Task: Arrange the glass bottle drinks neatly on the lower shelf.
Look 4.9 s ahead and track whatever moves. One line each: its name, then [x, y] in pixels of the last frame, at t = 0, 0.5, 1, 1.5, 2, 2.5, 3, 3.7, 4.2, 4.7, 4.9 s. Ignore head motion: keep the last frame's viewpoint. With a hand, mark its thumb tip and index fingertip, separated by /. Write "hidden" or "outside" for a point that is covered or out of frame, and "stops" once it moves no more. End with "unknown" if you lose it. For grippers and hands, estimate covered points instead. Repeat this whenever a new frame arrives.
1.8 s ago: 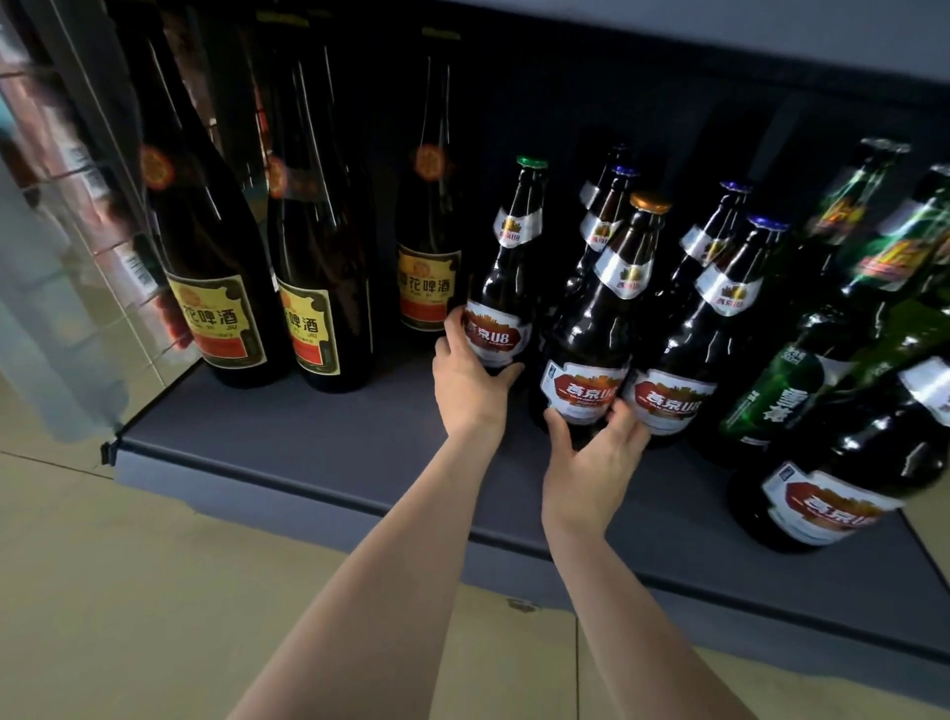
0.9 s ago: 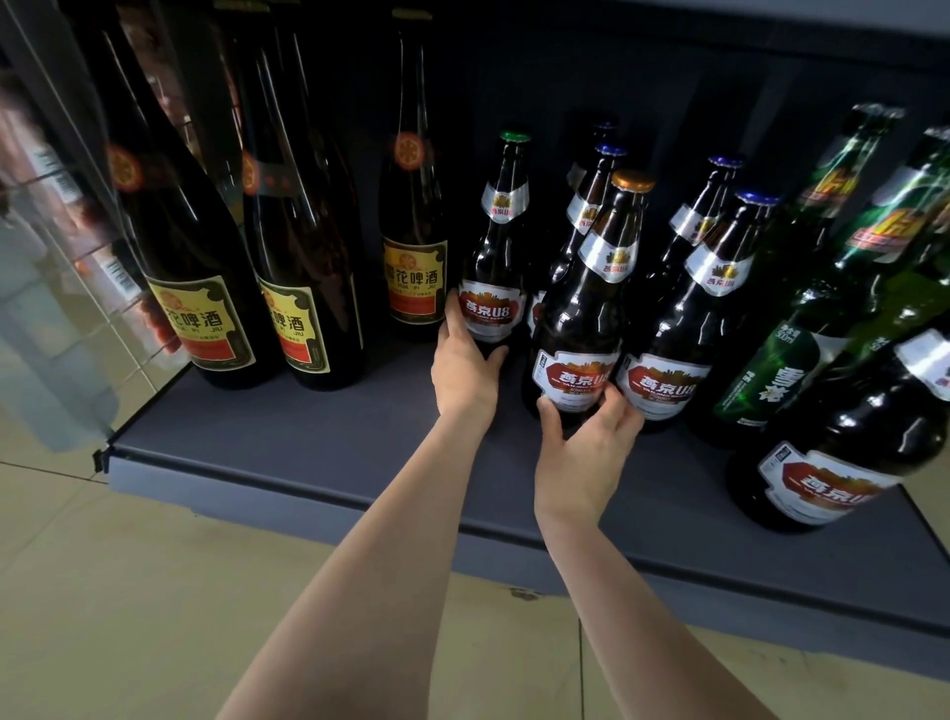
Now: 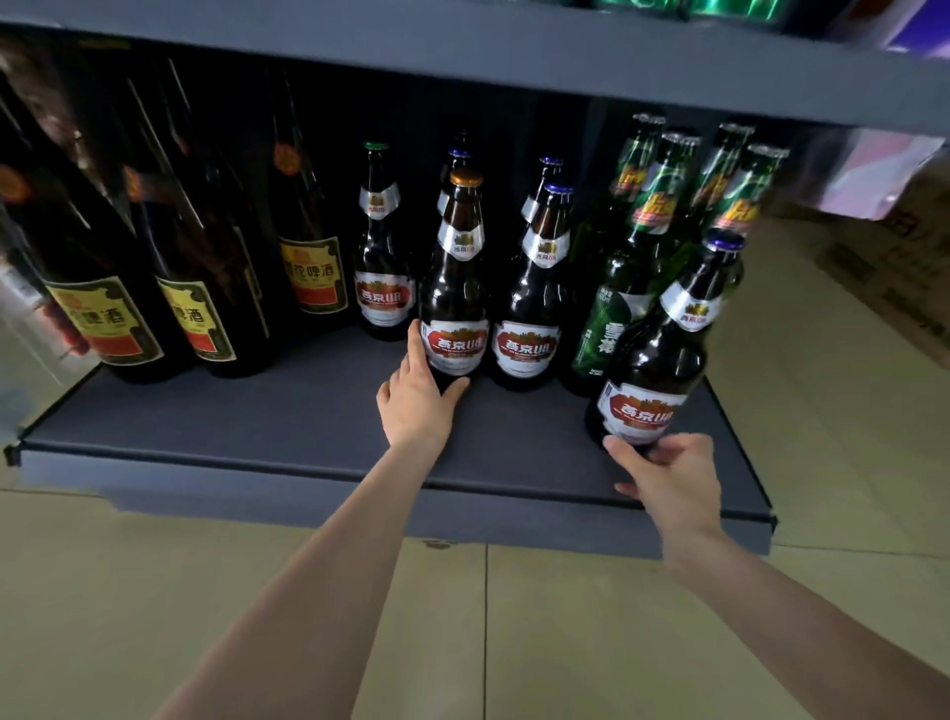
brown beer bottle with blue cap: [663, 356] [645, 360] [411, 333] [373, 309] [378, 286] stops
tall dark bottle with yellow label: [181, 249] [181, 249] [181, 249] [181, 249] [181, 249] [181, 249] [181, 249] [181, 249] [180, 248] [250, 261] [252, 264]
left hand: [462, 373]/[406, 317] [433, 387]/[407, 326] [332, 406]/[313, 343] [403, 394]/[340, 337] [403, 367]/[349, 317] [403, 358]/[344, 315] [393, 379]/[344, 337] [199, 357]/[173, 324] [138, 360]/[106, 353] [147, 376]/[94, 343] [162, 394]/[124, 364]
right hand: [607, 437]/[645, 442] [591, 428]/[638, 382] [378, 415]/[432, 357] [420, 384]/[459, 353] [436, 370]/[488, 361] [439, 369]/[483, 364] [446, 380]/[482, 364] [273, 375]/[320, 318] [165, 320]/[251, 277] [237, 351]/[302, 290] [246, 362]/[315, 317]

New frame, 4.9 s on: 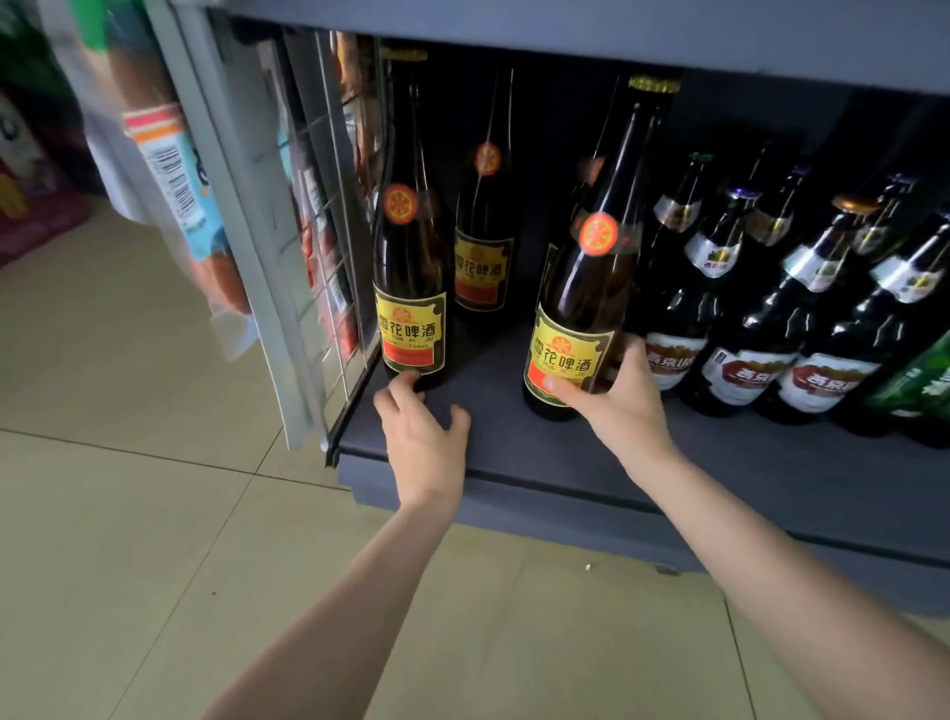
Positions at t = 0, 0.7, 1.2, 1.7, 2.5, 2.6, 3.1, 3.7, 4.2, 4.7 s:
tall dark bottle with yellow label: [408, 264] [408, 264] [408, 259] [452, 251] [479, 254] [479, 255] [479, 254] [471, 264] stops
tall dark bottle with yellow label: [586, 286] [589, 267] [591, 269] [594, 266] [588, 265] [586, 266] [584, 265] [571, 275] stops
left hand: [454, 407]/[417, 374] [545, 381]/[518, 319] [446, 372]/[379, 342] [481, 352]/[418, 302] [507, 355]/[435, 303] [505, 355]/[435, 302] [506, 356]/[435, 301] [681, 393]/[608, 337] [670, 385]/[611, 343] [664, 381]/[603, 339]
right hand: [544, 382]/[598, 337] [568, 377]/[598, 343] [531, 403]/[558, 377] [541, 379]/[598, 347] [537, 373]/[590, 341] [537, 374]/[588, 341] [536, 373]/[585, 341] [708, 396]/[761, 376] [697, 388]/[755, 380] [694, 385]/[755, 378]

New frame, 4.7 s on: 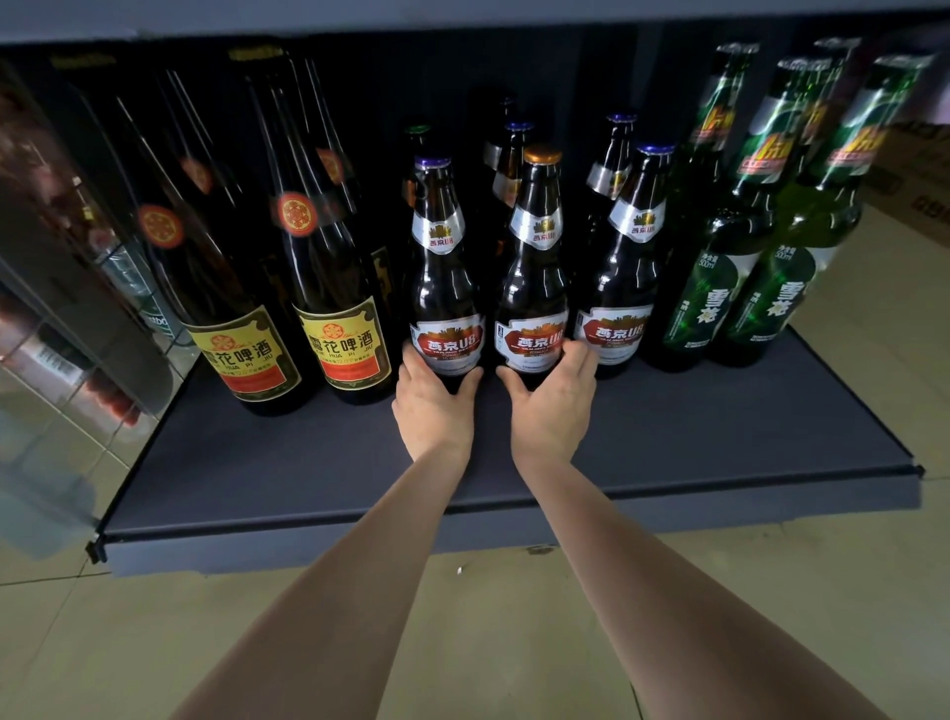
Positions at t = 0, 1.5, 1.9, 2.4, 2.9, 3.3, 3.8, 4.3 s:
green glass beer bottle: [727, 235] [727, 235] [727, 235] [728, 232] [726, 233] [727, 235] [706, 234] [701, 234]
left hand: [476, 366]/[410, 337] [537, 391]/[513, 385] [672, 392]/[653, 350] [725, 386]/[714, 332] [720, 383]/[714, 327] [710, 383]/[715, 328] [710, 341]/[633, 337] [701, 345]/[628, 338]
right hand: [502, 364]/[558, 343] [654, 371]/[695, 356] [718, 341]/[780, 309] [726, 347]/[767, 328] [737, 352]/[777, 323] stops

